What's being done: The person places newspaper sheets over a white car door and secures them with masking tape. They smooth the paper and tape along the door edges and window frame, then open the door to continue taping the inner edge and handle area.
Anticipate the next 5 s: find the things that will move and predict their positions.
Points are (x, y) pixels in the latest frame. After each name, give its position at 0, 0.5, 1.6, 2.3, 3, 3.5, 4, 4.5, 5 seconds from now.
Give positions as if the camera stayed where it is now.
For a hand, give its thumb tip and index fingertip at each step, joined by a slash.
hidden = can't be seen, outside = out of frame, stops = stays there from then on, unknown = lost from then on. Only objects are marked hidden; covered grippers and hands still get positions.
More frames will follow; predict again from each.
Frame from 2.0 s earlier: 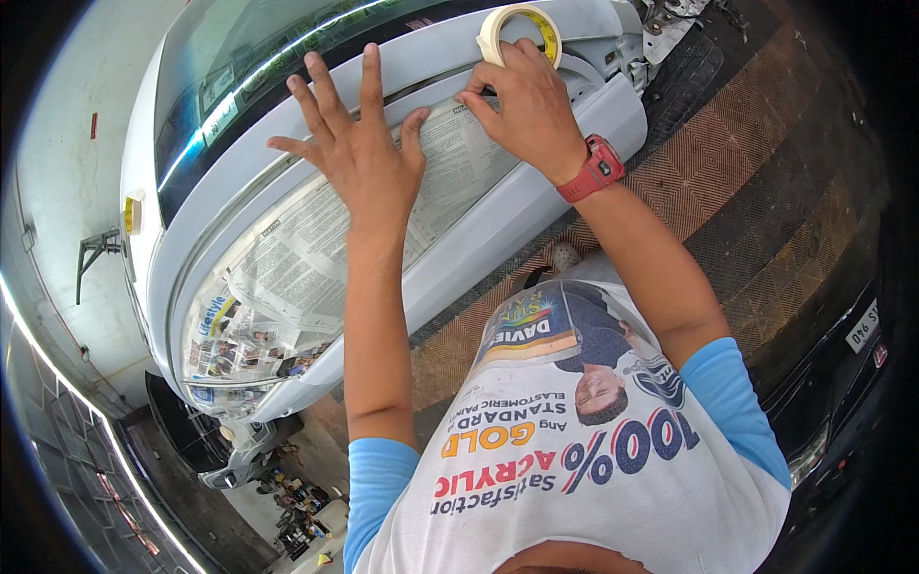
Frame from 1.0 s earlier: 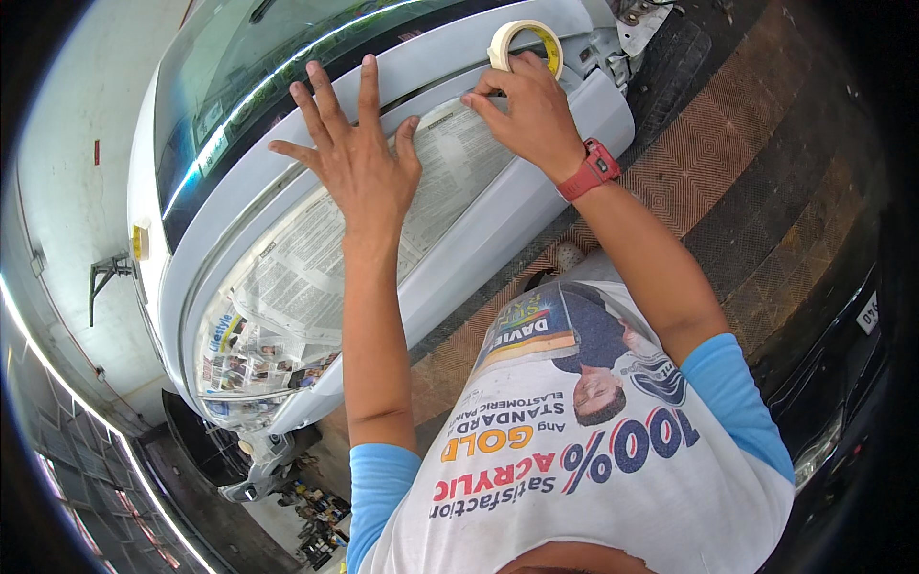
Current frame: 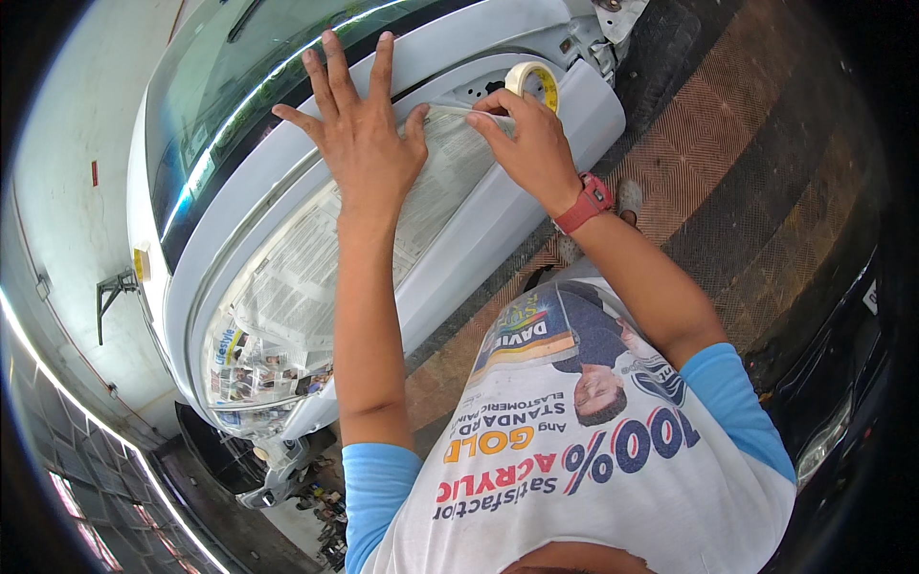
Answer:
masking tape roll with yellow core: (531, 90) (526, 116) (526, 107) (526, 107) (538, 99) (549, 95) (565, 127) (551, 108) (567, 149)
left hand: (422, 106)/(393, 37) (417, 109)/(395, 31) (415, 111)/(396, 33) (414, 114)/(402, 33) (435, 114)/(420, 43) (468, 121)/(482, 84) (479, 144)/(483, 139) (471, 148)/(478, 132) (511, 175)/(487, 141)
right hand: (470, 115)/(480, 114) (479, 133)/(480, 127) (466, 128)/(481, 135) (465, 130)/(480, 136) (467, 126)/(494, 135) (489, 115)/(503, 113) (511, 151)/(517, 132) (496, 142)/(511, 138) (566, 169)/(561, 129)

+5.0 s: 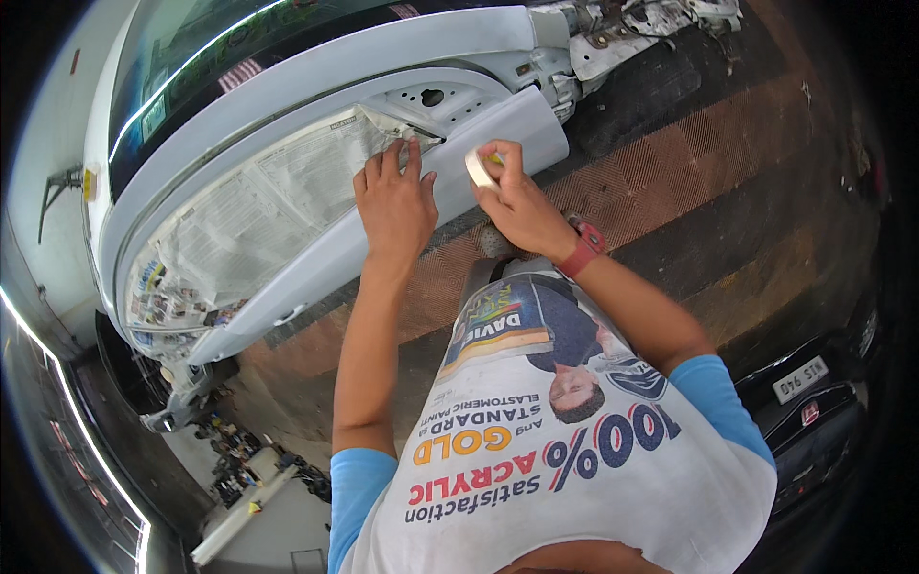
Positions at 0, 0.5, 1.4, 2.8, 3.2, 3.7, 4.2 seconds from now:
masking tape roll with yellow core: (485, 169) (475, 239) (496, 148) (498, 120) (498, 120) (507, 137) (512, 148)
left hand: (427, 177)/(415, 140) (429, 216)/(428, 218) (429, 193)/(425, 185) (403, 125)/(393, 123) (392, 127)/(369, 118) (417, 126)/(382, 88) (433, 137)/(423, 88)
right hand: (478, 188)/(485, 150) (489, 255)/(468, 223) (456, 203)/(457, 185) (422, 138)/(437, 138) (424, 135)/(440, 137) (437, 147)/(450, 150) (441, 153)/(453, 156)

